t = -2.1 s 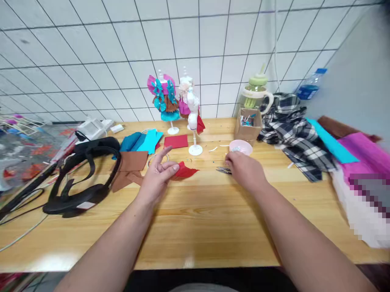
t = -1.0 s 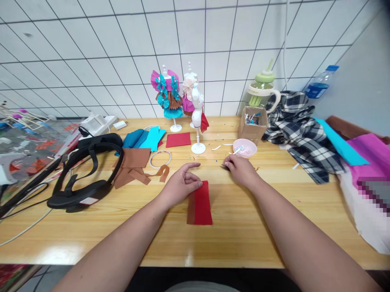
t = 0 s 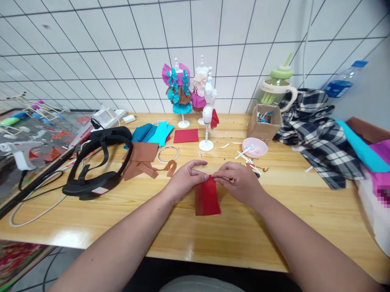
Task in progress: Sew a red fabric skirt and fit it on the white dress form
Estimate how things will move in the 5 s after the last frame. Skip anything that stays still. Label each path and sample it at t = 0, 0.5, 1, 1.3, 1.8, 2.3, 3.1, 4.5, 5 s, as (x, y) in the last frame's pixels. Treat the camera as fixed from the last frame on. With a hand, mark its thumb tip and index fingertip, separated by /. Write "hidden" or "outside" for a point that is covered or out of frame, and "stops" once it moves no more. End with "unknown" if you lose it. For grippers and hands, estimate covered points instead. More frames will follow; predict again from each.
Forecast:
left hand: (212, 175)/(206, 164) (211, 176)/(206, 162) (214, 178)/(207, 162) (214, 180)/(209, 163) (213, 179)/(210, 166) (210, 176)/(207, 163) (203, 176)/(207, 156) (201, 178)/(209, 164) (199, 176)/(199, 161)
right hand: (217, 177)/(212, 177) (218, 179)/(208, 179) (212, 179)/(210, 170) (214, 180)/(212, 177) (217, 178)/(214, 178) (214, 180)/(210, 168) (215, 178)/(211, 174) stops

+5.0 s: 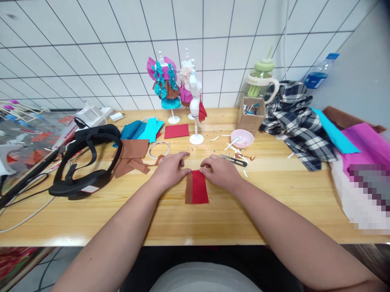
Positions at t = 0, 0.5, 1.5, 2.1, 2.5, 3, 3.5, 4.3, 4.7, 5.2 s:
red and brown fabric piece: (197, 187) (200, 153) (201, 160) (201, 161) (202, 161) (201, 161) (200, 161) (199, 161) (201, 161) (201, 165)
left hand: (190, 169)/(190, 155) (179, 149)/(174, 135) (196, 172)/(200, 144) (194, 172)/(200, 149) (197, 172)/(199, 150) (197, 172)/(200, 153) (197, 171)/(199, 152) (196, 170)/(188, 142) (201, 174)/(203, 149) (200, 169)/(193, 143)
right hand: (203, 168)/(202, 168) (217, 151)/(217, 152) (205, 174)/(204, 166) (208, 171)/(207, 172) (209, 170)/(209, 172) (208, 170)/(209, 172) (209, 169)/(210, 172) (207, 172)/(204, 171) (210, 169)/(207, 170) (206, 167)/(206, 167)

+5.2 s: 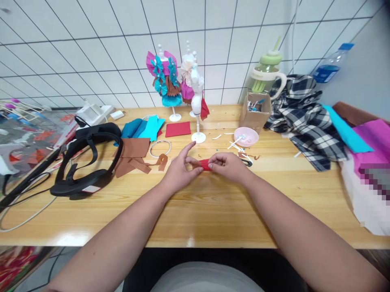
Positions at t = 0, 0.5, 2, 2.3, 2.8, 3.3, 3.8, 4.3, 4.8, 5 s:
red and brown fabric piece: (204, 165) (205, 190) (204, 206) (205, 209) (205, 210) (204, 211) (204, 207) (206, 196) (204, 188) (204, 187)
black thread snips: (246, 161) (246, 161) (219, 165) (219, 165) (219, 165) (219, 166) (223, 166) (224, 165) stops
left hand: (202, 169)/(195, 142) (204, 170)/(197, 142) (206, 193)/(211, 158) (207, 196)/(213, 161) (207, 198)/(213, 160) (207, 199)/(214, 162) (207, 193)/(211, 157) (206, 184)/(204, 149) (205, 175)/(197, 148) (204, 175)/(197, 148)
right hand: (208, 167)/(208, 167) (209, 176)/(209, 176) (220, 156)/(224, 171) (220, 156)/(223, 171) (221, 155)/(223, 170) (220, 157)/(224, 171) (223, 158)/(228, 171) (223, 164)/(231, 169) (224, 166)/(221, 164) (223, 165)/(221, 164)

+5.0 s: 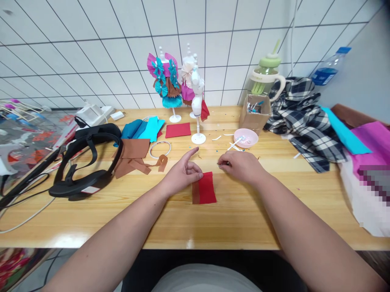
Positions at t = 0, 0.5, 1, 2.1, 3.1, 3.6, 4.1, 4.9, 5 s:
red and brown fabric piece: (204, 188) (204, 187) (204, 181) (204, 180) (202, 184) (199, 183) (201, 186) stops
black thread snips: (225, 164) (220, 162) (230, 155) stops
left hand: (204, 176)/(197, 149) (203, 174)/(195, 147) (202, 170)/(191, 143) (203, 170)/(191, 142) (200, 173)/(198, 147) (196, 171)/(198, 147) (196, 173)/(201, 151) (194, 173)/(204, 158) (193, 173)/(204, 159)
right hand: (223, 166)/(221, 165) (219, 163)/(219, 164) (208, 168)/(209, 168) (207, 168)/(212, 167) (210, 172)/(206, 169) (212, 177)/(205, 180) (210, 171)/(207, 171) (210, 172)/(206, 175) (210, 173)/(206, 176)

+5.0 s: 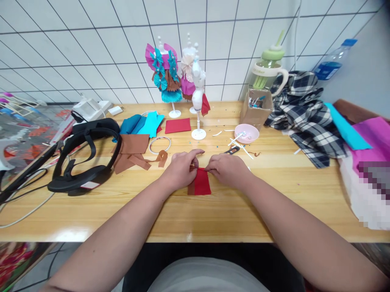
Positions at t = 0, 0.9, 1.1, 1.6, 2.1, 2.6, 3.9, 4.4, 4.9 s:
red and brown fabric piece: (200, 182) (200, 178) (205, 147) (203, 156) (202, 159) (203, 159) (202, 159) (201, 159) (204, 160)
left hand: (193, 169)/(204, 155) (179, 160)/(188, 148) (180, 150)/(183, 142) (202, 173)/(205, 153) (201, 170)/(205, 150) (198, 167)/(205, 156) (198, 166)/(198, 147) (197, 165)/(196, 144) (200, 167)/(205, 155)
right hand: (210, 169)/(206, 172) (212, 167)/(210, 168) (219, 148)/(219, 148) (212, 171)/(210, 167) (209, 165)/(208, 168) (207, 168)/(207, 168) (210, 165)/(214, 165) (208, 170)/(206, 168) (210, 166)/(208, 169)

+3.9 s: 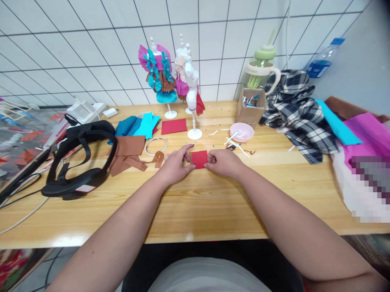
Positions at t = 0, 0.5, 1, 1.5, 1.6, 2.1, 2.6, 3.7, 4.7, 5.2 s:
red and brown fabric piece: (199, 159) (197, 159) (201, 160) (200, 161) (198, 163) (203, 172) (201, 186) (203, 189) stops
black thread snips: (230, 148) (230, 148) (230, 148) (230, 148) (230, 148) (220, 155) (218, 152) (209, 156) (206, 158) (205, 158)
left hand: (194, 166)/(194, 147) (193, 165)/(192, 144) (197, 167)/(201, 155) (198, 166)/(199, 148) (201, 169)/(199, 147) (200, 170)/(197, 146) (200, 181)/(202, 150) (200, 185)/(205, 159) (200, 184)/(203, 162) (202, 184)/(204, 164)
right hand: (207, 165)/(210, 165) (204, 169)/(203, 168) (206, 166)/(205, 169) (209, 164)/(205, 165) (207, 165)/(204, 165) (220, 155)/(214, 148) (214, 155)/(215, 154) (209, 155)/(211, 162) (205, 160)/(212, 161) (206, 159)/(211, 160)

